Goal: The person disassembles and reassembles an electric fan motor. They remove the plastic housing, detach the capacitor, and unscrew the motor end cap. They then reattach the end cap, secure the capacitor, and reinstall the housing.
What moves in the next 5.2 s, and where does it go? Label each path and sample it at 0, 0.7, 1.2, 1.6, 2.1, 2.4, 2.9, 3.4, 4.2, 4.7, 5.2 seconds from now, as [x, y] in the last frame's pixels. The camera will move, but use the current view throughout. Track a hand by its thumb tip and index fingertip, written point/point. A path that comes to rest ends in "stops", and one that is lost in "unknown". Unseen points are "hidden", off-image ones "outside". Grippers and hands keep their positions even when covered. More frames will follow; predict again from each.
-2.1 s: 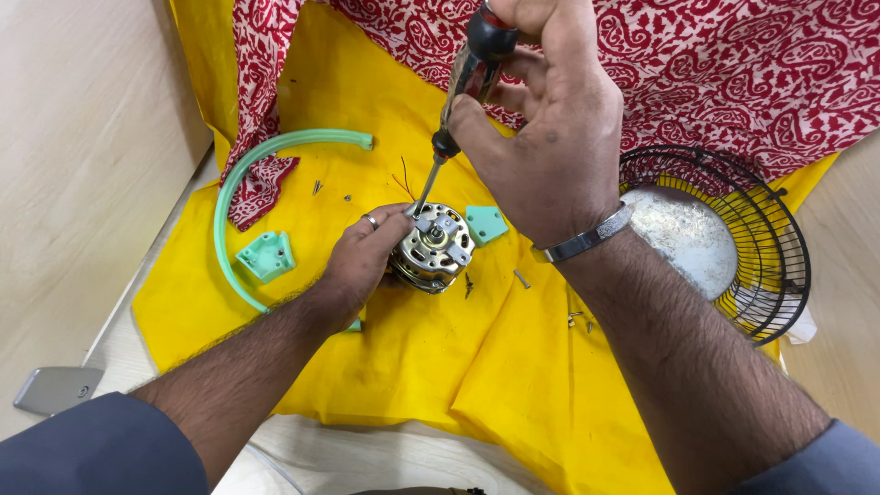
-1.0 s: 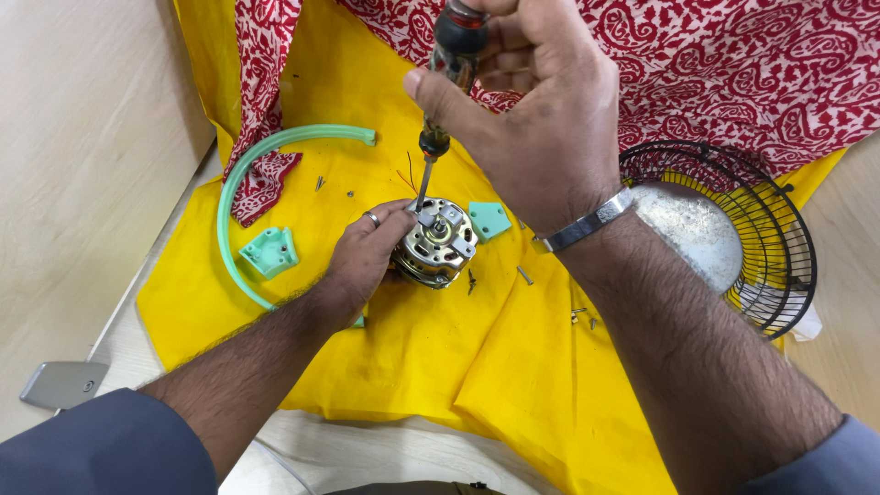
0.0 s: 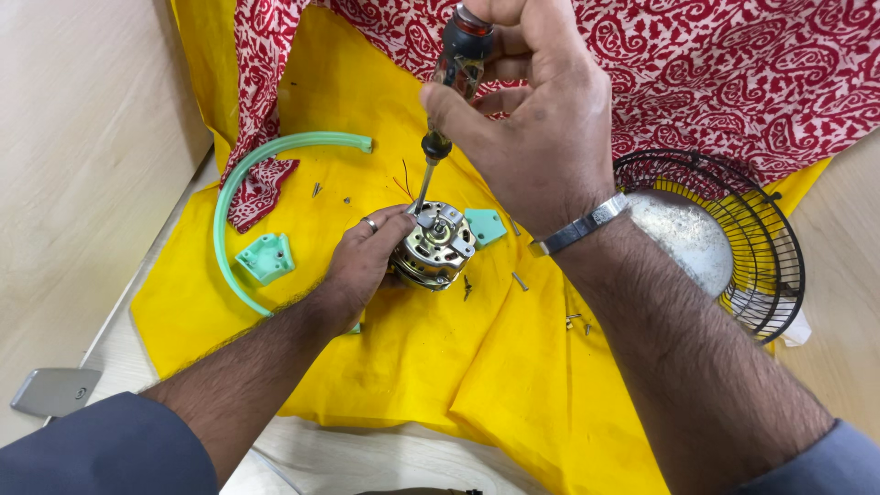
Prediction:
black-handled screwdriver: [444, 110] [445, 112] [455, 112] [457, 109] [459, 111] [457, 114] [452, 112] [456, 110] [580, 194] [474, 222] [476, 229]
right hand: [432, 89]/[474, 20] [434, 109]/[486, 22] [439, 106]/[492, 15] [439, 104]/[494, 17] [451, 101]/[500, 21] [454, 105]/[502, 29] [445, 98]/[490, 31] [443, 94]/[504, 18] [597, 85]/[610, 62] [434, 232]/[459, 221] [432, 233]/[458, 224]

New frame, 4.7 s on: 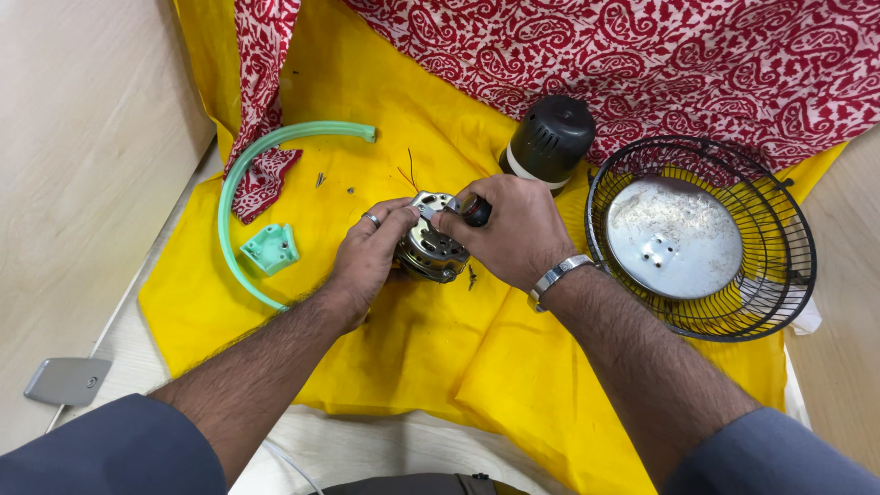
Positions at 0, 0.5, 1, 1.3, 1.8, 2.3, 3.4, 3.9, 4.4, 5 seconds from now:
black-handled screwdriver: [478, 213] [480, 221] [530, 299] [528, 300] [506, 240] [486, 251] [530, 98] [484, 122] stops
small bent metal bracket: [443, 208] [445, 208] [444, 207] [439, 207] [435, 212] [432, 227] [446, 214] stops
left hand: [411, 212]/[420, 207] [410, 211]/[419, 208] [400, 204]/[418, 206] stops
right hand: [438, 224]/[463, 212] [436, 225]/[462, 215] [457, 249]/[472, 224] [465, 241]/[468, 232] [456, 248]/[464, 242] [440, 268]/[452, 240] outside [508, 34]/[537, 16] [504, 33]/[538, 14] [495, 35]/[529, 14]

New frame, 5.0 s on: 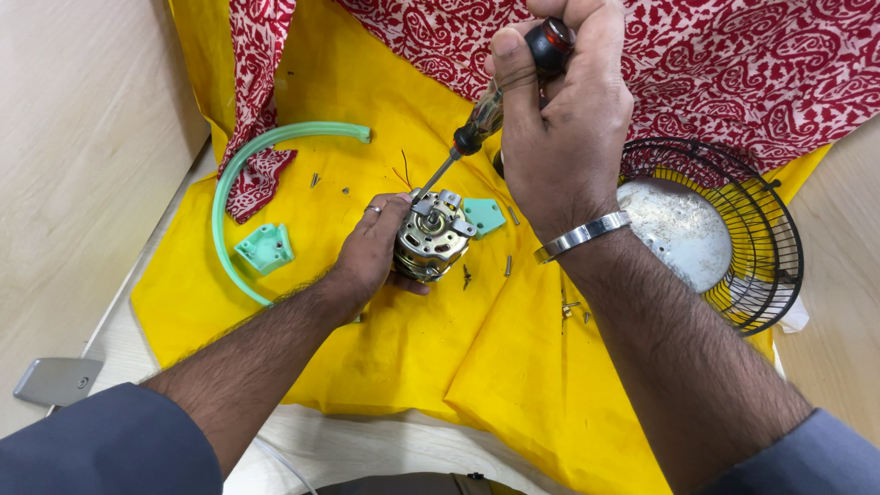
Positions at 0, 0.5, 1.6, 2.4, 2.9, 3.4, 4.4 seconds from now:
black-handled screwdriver: [485, 115] [485, 112] [462, 98] [467, 99] [474, 95] [476, 94] [490, 116]
right hand: [504, 29]/[539, 9] [496, 30]/[534, 4] [467, 41]/outside [475, 50]/[519, 10] [477, 49]/outside [486, 47]/outside [512, 81]/[563, 27]

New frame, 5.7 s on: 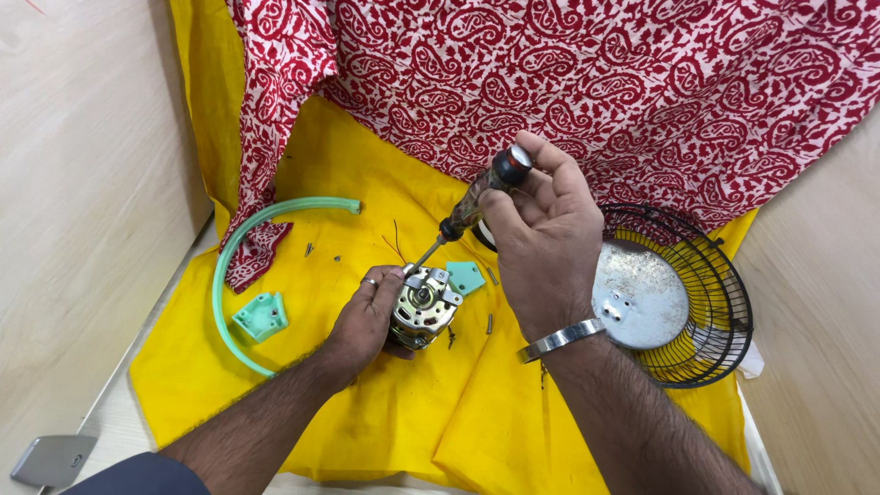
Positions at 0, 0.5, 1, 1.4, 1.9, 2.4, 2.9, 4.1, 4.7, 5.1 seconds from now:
black-handled screwdriver: [467, 209] [554, 199] [445, 284] [460, 271] [494, 353] [491, 344] [483, 340] [497, 333] [495, 339] [493, 343]
round metal fan motor: [424, 307] [426, 308] [418, 314] [418, 311] [416, 311] [419, 304] [410, 298] [405, 297] [411, 306] [409, 306]
small bent metal bracket: [437, 281] [442, 286] [426, 282] [417, 270] [422, 277] [426, 269] [423, 270] [423, 265] [419, 270] [417, 273]
left hand: [397, 272]/[411, 282] [402, 276]/[413, 284] [396, 276]/[408, 280] [391, 274]/[406, 277] [403, 270]/[408, 281] [405, 294]/[400, 276] [403, 303]/[387, 266] [398, 306]/[397, 265] [400, 308]/[396, 273] [399, 307]/[398, 272]
right hand: [484, 189]/[516, 141] [582, 147]/[615, 111] [422, 306]/[440, 287] [424, 282]/[434, 272] [431, 287]/[436, 285] [430, 279]/[437, 282] [427, 273]/[432, 281] [437, 276]/[439, 271] [408, 286]/[415, 275] [406, 290]/[414, 278]

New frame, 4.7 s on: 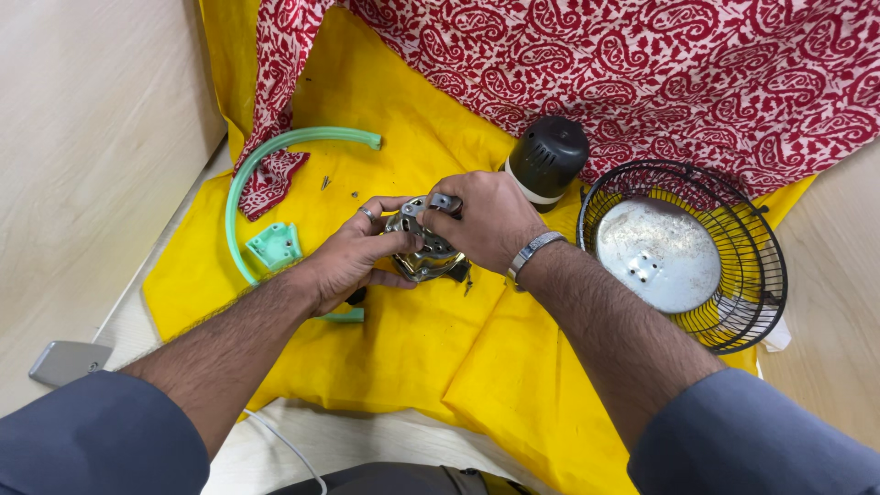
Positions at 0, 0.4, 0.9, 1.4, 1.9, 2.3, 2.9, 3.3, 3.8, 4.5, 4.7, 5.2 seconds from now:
black-handled screwdriver: [514, 282] [512, 286] [503, 269] [518, 289] [509, 280] [509, 291] [500, 300] [494, 307] [469, 264] [605, 341] [601, 335] [592, 317]
small bent metal bracket: [439, 203] [436, 207] [427, 197] [457, 213] [444, 200] [447, 210] [443, 213] [435, 215] [420, 213] [435, 229] stops
left hand: [416, 242]/[415, 208] [416, 241]/[416, 207] [415, 231]/[423, 200] [417, 245]/[405, 206] [440, 247]/[415, 217] [441, 247]/[406, 217] [429, 227]/[410, 215] [414, 212]/[411, 215] [416, 214]/[409, 217] stops
right hand: [426, 219]/[435, 209] [424, 224]/[433, 213] [437, 205]/[445, 198] [466, 221]/[470, 225] [449, 208]/[460, 214] [433, 220]/[451, 214] [434, 224]/[451, 213] [420, 224]/[445, 220] [427, 207]/[450, 205] [561, 270]/[562, 278] [581, 307]/[587, 308] [571, 320]/[578, 317]

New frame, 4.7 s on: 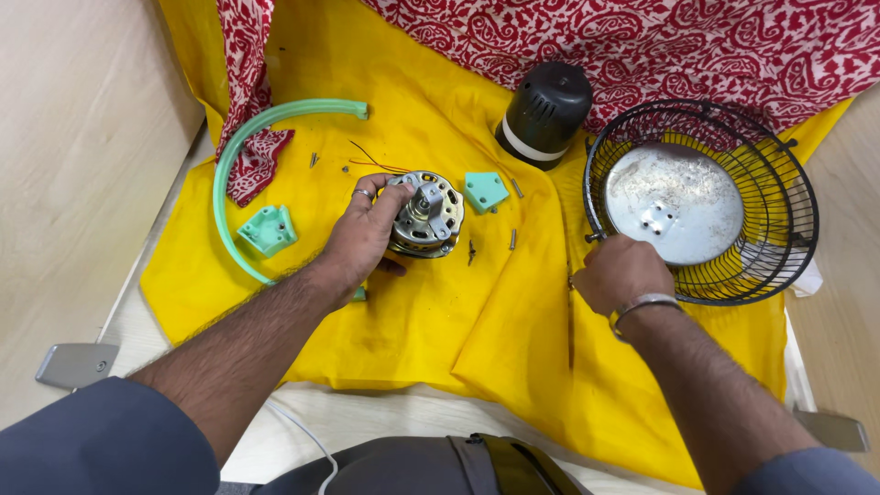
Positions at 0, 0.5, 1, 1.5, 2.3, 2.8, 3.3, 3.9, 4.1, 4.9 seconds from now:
black-handled screwdriver: [612, 297] [600, 279] [586, 258] [534, 234] [516, 234] [513, 224] [490, 204] [488, 70] [469, 59] [432, 61]
small silver screw: hidden [570, 280] [546, 179] [439, 157] [410, 178] [403, 180] hidden hidden hidden hidden
right hand: [589, 270]/[595, 270] [579, 283]/[586, 279] [549, 190]/[552, 175] [443, 164]/[450, 147] [426, 181]/[424, 172] [414, 183]/[429, 175] [441, 135]/[444, 127] outside outside outside

